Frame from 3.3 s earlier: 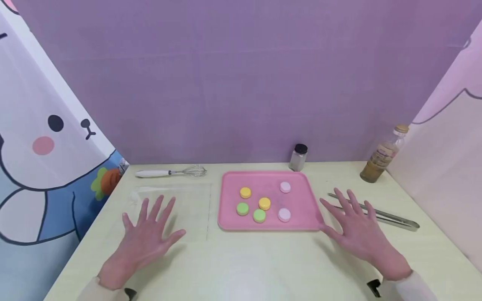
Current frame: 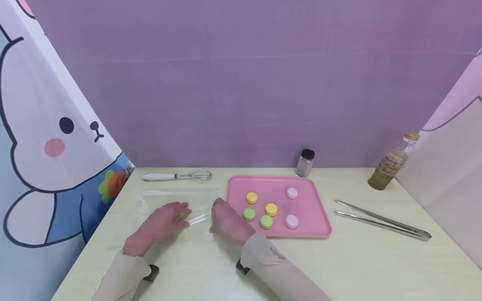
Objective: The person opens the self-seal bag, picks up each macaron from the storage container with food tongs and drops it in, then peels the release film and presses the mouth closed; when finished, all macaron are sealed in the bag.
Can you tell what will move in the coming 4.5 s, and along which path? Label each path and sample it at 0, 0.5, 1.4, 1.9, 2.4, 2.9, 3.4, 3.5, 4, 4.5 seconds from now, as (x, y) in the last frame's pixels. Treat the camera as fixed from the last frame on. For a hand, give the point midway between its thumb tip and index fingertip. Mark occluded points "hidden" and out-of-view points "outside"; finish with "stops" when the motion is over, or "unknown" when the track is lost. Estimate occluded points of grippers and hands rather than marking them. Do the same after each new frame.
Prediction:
left hand: (187, 217) (185, 217) (180, 208) (175, 200) (169, 199) stops
right hand: (211, 229) (212, 230) (211, 229) (211, 230) (211, 229) (215, 207) (231, 211) (238, 215) (288, 237) (320, 247)

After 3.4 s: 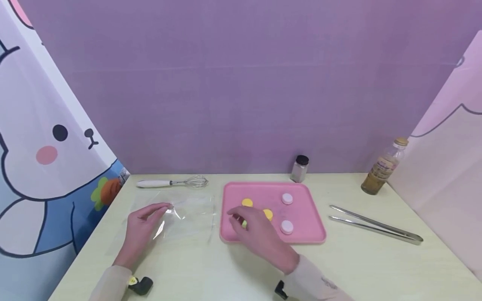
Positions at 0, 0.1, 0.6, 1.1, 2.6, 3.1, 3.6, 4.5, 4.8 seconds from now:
right hand: (227, 217) (233, 221) (283, 241) (315, 251) unknown

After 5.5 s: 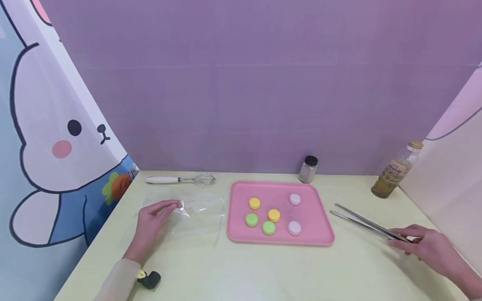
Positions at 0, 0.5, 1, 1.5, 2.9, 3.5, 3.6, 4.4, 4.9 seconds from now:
metal food tongs: (379, 230) (360, 235) (345, 239) (335, 239) (294, 231) (250, 224) (242, 223) (211, 226) (203, 230)
lilac macaron: (294, 227) (294, 227) (294, 227) (294, 227) (255, 219) (214, 219) (208, 219) (178, 225) (171, 232)
right hand: (392, 238) (373, 244) (360, 249) (346, 248) (305, 241) (258, 232) (252, 231) (223, 229) (215, 232)

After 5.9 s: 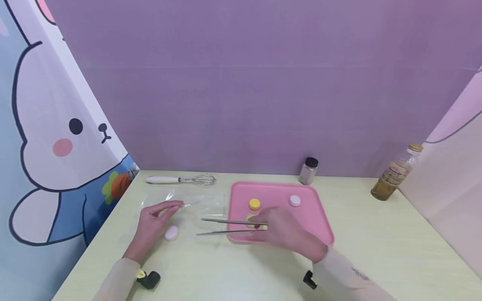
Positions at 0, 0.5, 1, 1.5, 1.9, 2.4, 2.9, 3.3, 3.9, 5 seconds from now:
metal food tongs: (234, 227) (274, 229) (299, 236) (305, 240) (306, 240) (294, 236) (259, 227) (232, 223) (212, 221) (220, 225)
green macaron: (268, 228) (268, 228) (268, 228) (268, 228) (269, 228) (256, 224) (223, 219) (199, 219) (182, 217) (178, 220)
right hand: (245, 232) (287, 237) (312, 246) (315, 250) (316, 252) (304, 247) (268, 235) (242, 230) (223, 224) (230, 231)

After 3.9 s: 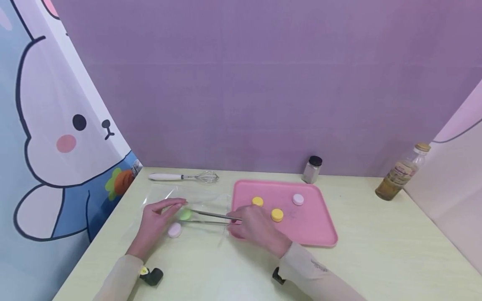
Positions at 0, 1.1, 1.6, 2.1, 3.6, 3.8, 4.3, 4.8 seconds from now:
metal food tongs: (215, 219) (223, 224) (251, 231) (278, 231) (281, 231) (273, 229) (239, 221) (222, 214)
green macaron: (254, 219) (254, 219) (254, 219) (254, 219) (248, 218) (238, 217) (209, 212) (194, 207)
right hand: (226, 222) (233, 229) (264, 239) (291, 241) (291, 241) (282, 239) (251, 229) (232, 220)

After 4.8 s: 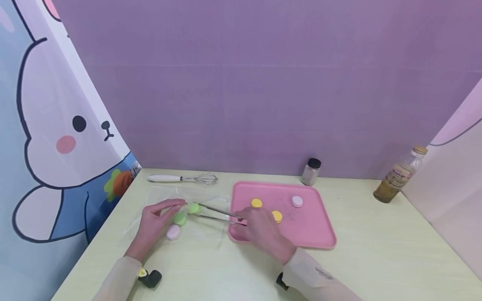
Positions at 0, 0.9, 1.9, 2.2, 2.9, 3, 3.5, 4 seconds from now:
metal food tongs: (221, 216) (215, 215) (241, 221) (260, 227) (300, 231) (303, 232) (307, 235) (306, 235)
right hand: (231, 221) (221, 220) (252, 230) (272, 237) (312, 242) (315, 242) (316, 245) (315, 247)

